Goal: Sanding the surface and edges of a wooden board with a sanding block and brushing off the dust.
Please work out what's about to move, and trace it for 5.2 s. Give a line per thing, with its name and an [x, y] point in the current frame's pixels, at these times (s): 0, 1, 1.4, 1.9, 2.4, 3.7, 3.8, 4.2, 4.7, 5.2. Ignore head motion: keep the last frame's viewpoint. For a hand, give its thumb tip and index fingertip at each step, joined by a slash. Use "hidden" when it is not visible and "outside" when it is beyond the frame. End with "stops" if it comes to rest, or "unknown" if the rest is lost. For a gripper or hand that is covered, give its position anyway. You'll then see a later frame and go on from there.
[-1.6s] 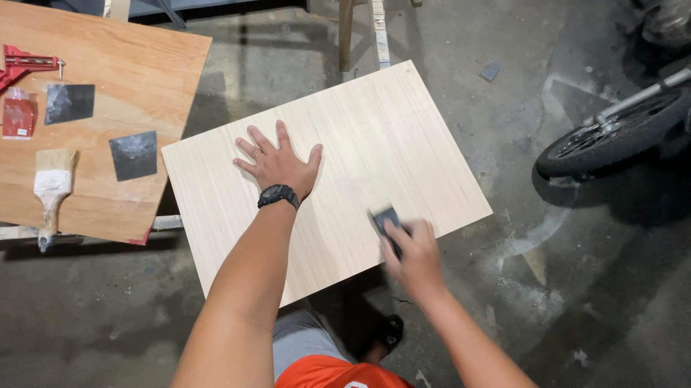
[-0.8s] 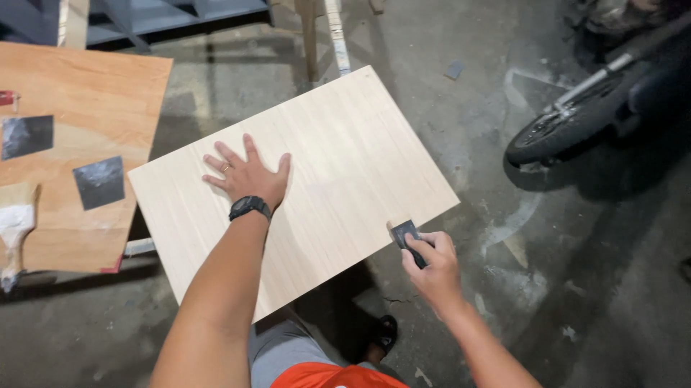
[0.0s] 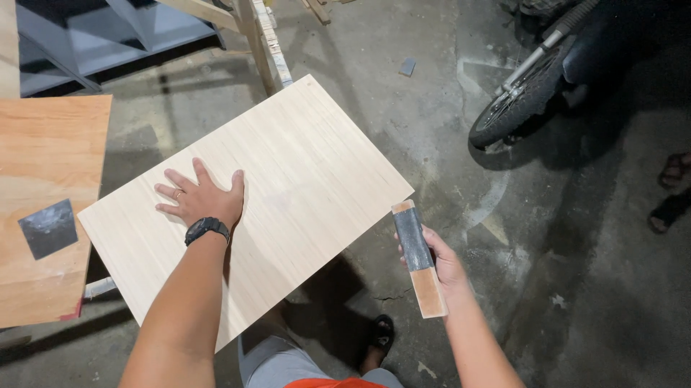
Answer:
wooden sanding block wrapped in dark sandpaper: [418, 259] [310, 168] [281, 128] [343, 214] [296, 164] [329, 174] [307, 139] [342, 218] [288, 140] [331, 231]
right hand: [420, 232]/[411, 223] [306, 174]/[303, 161] [277, 134]/[275, 121] [341, 219]/[333, 205] [293, 170]/[288, 157] [325, 179]/[322, 166] [302, 145]/[300, 132] [338, 224]/[331, 209] [285, 146]/[282, 132] [327, 237]/[321, 227]

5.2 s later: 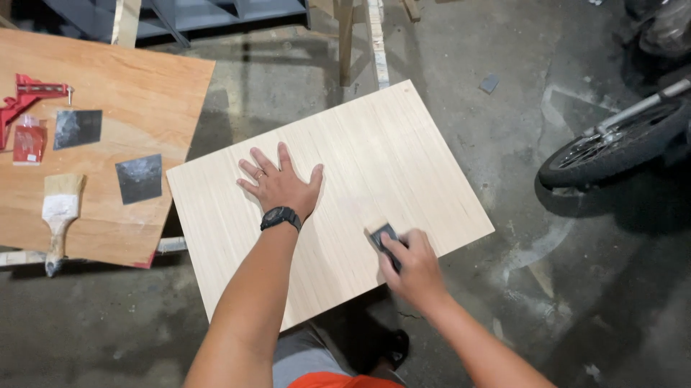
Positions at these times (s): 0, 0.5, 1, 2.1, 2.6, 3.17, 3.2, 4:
wooden sanding block wrapped in dark sandpaper: [391, 250] [382, 197] [389, 160] [404, 162] [410, 171] [447, 247] [442, 241] [443, 254]
right hand: [386, 255]/[382, 242] [375, 203]/[374, 186] [384, 164]/[385, 152] [398, 167]/[399, 153] [406, 173]/[405, 162] [437, 249]/[436, 234] [435, 244]/[434, 232] [436, 257]/[436, 244]

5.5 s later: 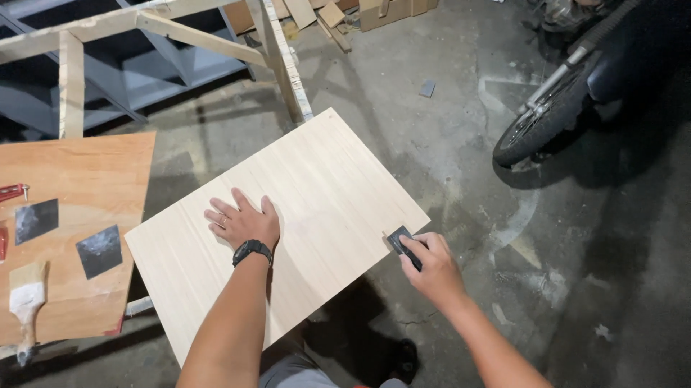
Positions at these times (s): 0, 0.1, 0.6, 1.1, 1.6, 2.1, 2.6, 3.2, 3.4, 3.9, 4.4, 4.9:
wooden sanding block wrapped in dark sandpaper: [409, 251] [403, 247] [339, 151] [384, 232] [389, 220] [349, 154] [406, 222] [331, 119] [341, 129] [470, 267] [466, 283] [305, 363]
left hand: [265, 199]/[234, 193] [266, 199]/[233, 193] [268, 199]/[234, 191] [264, 202]/[232, 193] [265, 199]/[234, 192] [267, 199]/[234, 192] [266, 198]/[234, 191] [267, 200]/[235, 192] [266, 199]/[234, 192] [264, 197]/[231, 194] [265, 334]/[267, 324] [264, 379]/[279, 341]
right hand: [404, 258]/[401, 242] [398, 253]/[395, 241] [336, 157]/[335, 145] [381, 235]/[378, 224] [386, 228]/[382, 213] [345, 157]/[344, 148] [401, 228]/[398, 214] [329, 123]/[328, 114] [338, 136]/[337, 124] [462, 257]/[463, 240] [479, 257]/[458, 254] [282, 349]/[276, 356]

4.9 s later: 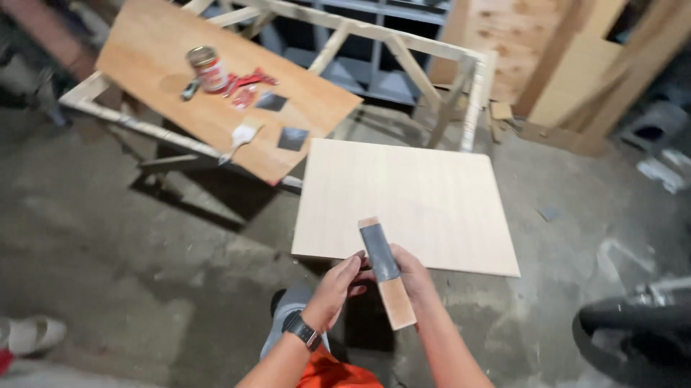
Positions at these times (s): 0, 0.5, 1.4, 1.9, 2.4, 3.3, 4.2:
wooden sanding block wrapped in dark sandpaper: [385, 273] [232, 225] [208, 186] [321, 173] [333, 178] [347, 168] [350, 165]
wide paintbrush with pale bristles: [241, 138] [241, 138] [279, 113] [446, 248] [385, 231] [530, 235] [428, 234]
left hand: [358, 258]/[372, 252] [213, 206]/[236, 200] [215, 169]/[227, 176] [327, 173]/[323, 184] [342, 180]/[330, 183] [362, 186]/[341, 174] [363, 183]/[343, 172]
right hand: [380, 251]/[370, 254] [258, 188]/[259, 201] [285, 107]/[287, 101] [460, 243]/[455, 240] [390, 231]/[389, 227] [528, 233]/[537, 229] [433, 233]/[436, 227]

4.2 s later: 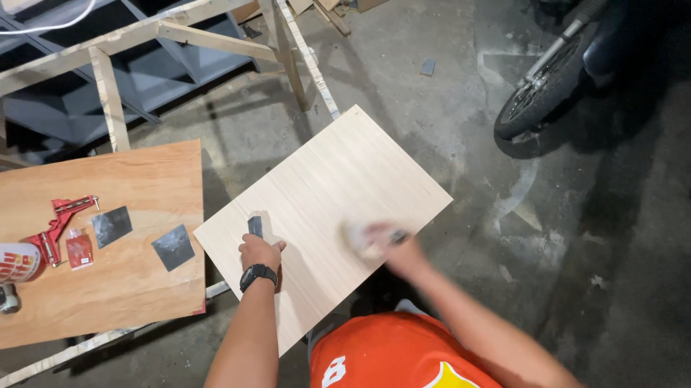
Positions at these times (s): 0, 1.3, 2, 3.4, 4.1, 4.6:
wide paintbrush with pale bristles: [370, 238] [311, 207] [290, 182] [365, 112] [318, 149] [316, 205]
right hand: [374, 237]/[371, 229] [316, 205]/[314, 196] [295, 181]/[290, 173] [368, 117]/[366, 111] [324, 152]/[319, 143] [322, 204]/[318, 195]

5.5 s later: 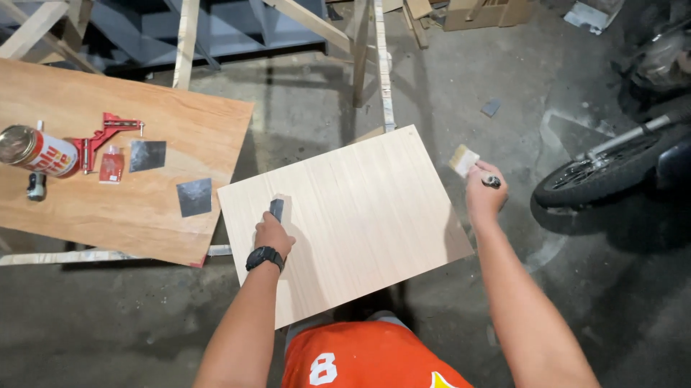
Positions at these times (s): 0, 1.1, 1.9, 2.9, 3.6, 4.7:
wooden sanding block wrapped in dark sandpaper: [275, 216] [272, 222] [275, 220] [277, 222] [277, 223] outside
wide paintbrush with pale bristles: [472, 167] [423, 224] [462, 228] [451, 254] [529, 271] [119, 228]
left hand: [292, 239]/[265, 217] [291, 244]/[268, 229] [297, 242]/[269, 229] [299, 244]/[270, 230] [299, 244]/[270, 231] [124, 385]/[159, 382]
right hand: [471, 170]/[478, 164] [428, 222]/[433, 224] [462, 235]/[469, 227] [455, 263]/[459, 256] [526, 276]/[533, 268] [126, 257]/[118, 245]

